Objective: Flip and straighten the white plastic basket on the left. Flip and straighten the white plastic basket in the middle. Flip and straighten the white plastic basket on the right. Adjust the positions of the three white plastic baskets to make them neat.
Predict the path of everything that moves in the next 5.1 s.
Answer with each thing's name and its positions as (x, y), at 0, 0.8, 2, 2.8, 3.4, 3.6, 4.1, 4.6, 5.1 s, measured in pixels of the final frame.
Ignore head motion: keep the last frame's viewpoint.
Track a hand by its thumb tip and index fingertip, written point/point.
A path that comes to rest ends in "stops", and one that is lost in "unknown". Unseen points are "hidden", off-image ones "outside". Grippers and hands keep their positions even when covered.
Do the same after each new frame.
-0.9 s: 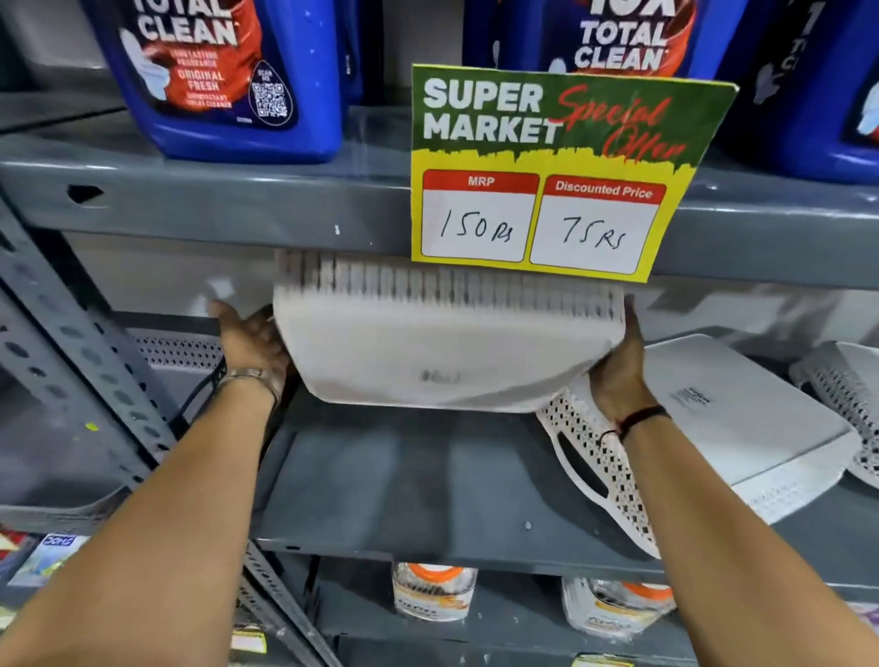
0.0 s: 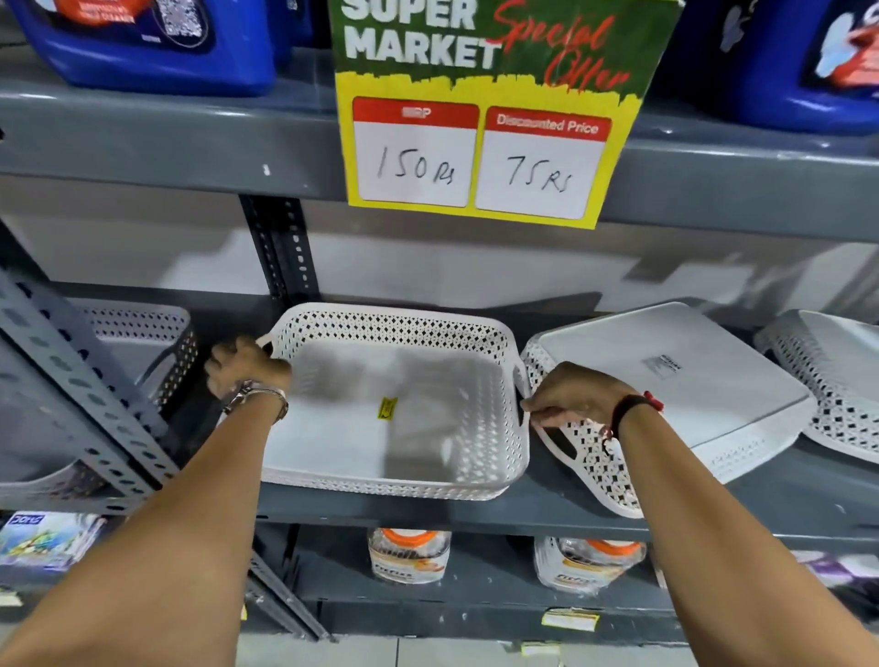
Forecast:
white perforated plastic basket: (670, 399) (691, 402) (680, 415) (655, 412) (655, 412) (655, 412) (673, 413) (647, 415) (643, 415)
white perforated plastic basket: (832, 381) (832, 381) (832, 381) (812, 415) outside (854, 437) outside outside outside
left hand: (274, 358)/(253, 340) (561, 350)/(540, 366) (585, 350)/(566, 341) (816, 348)/(772, 360) (844, 372)/(877, 373) (830, 399)/(868, 392) (848, 347)/(815, 339) (608, 374)/(590, 330) (532, 381)/(514, 357)
right hand: (525, 397)/(535, 403) (774, 328)/(748, 338) (834, 365)/(819, 377) outside outside outside outside (782, 388)/(797, 361) (793, 389)/(780, 364)

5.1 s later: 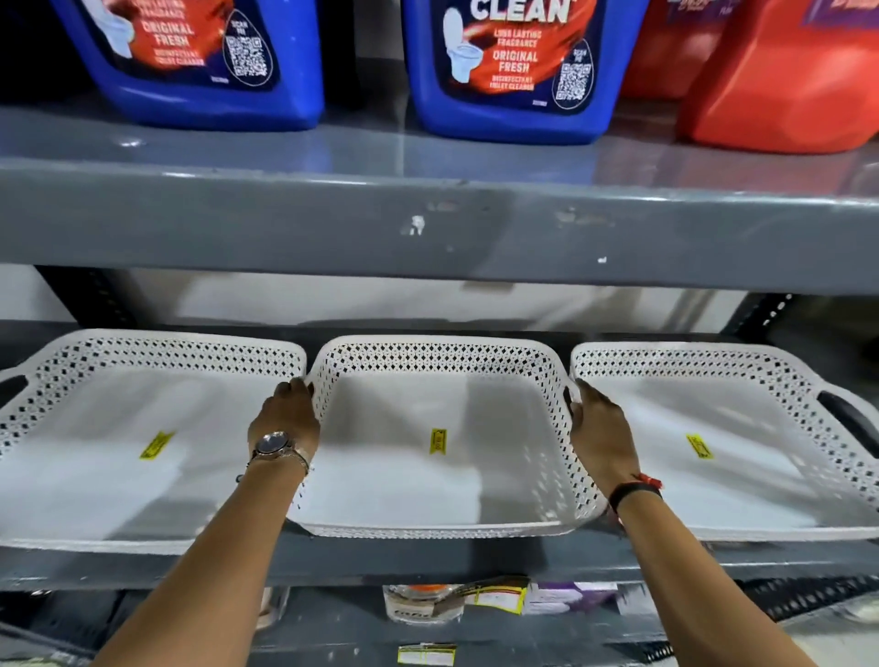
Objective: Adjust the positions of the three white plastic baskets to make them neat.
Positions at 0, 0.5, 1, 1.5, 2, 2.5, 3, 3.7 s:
white perforated plastic basket: (442, 437) (440, 437) (443, 413) (445, 435) (446, 444) (446, 447) stops
left hand: (297, 409)/(293, 382) (300, 404)/(301, 361) (309, 378)/(310, 355) (298, 408)/(300, 363) (303, 407)/(300, 373) (307, 410)/(301, 372) (304, 416)/(301, 392) (295, 421)/(298, 389)
right hand: (579, 403)/(576, 377) (580, 402)/(572, 374) (570, 376)/(566, 359) (584, 404)/(579, 378) (586, 415)/(578, 383) (589, 421)/(579, 384) (591, 428)/(581, 386) (589, 418)/(581, 387)

